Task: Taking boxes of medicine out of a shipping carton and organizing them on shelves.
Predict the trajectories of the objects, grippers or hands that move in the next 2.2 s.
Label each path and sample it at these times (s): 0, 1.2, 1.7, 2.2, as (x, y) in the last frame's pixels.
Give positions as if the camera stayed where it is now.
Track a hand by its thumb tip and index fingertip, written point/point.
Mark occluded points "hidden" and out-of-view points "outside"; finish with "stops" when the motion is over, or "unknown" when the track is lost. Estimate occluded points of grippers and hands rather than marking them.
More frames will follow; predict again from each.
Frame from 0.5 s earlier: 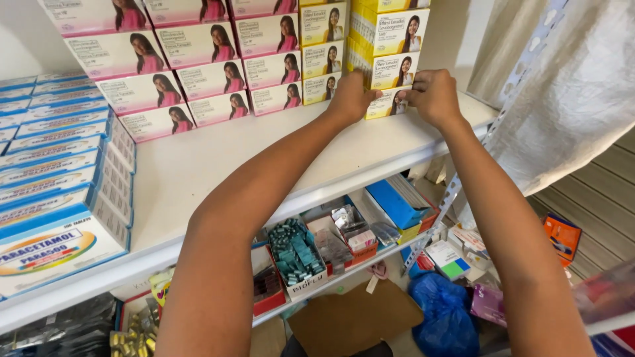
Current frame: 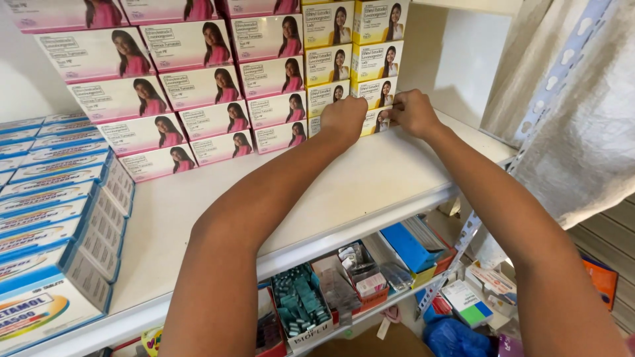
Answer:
stack of yellow and white medicine boxes: (377, 65) (371, 72) (392, 82) hidden
left hand: (359, 117)/(357, 115) (349, 58)/(338, 15) unknown
right hand: (386, 112)/(387, 110) (359, 43)/(375, 14) (422, 63)/(421, 54) outside

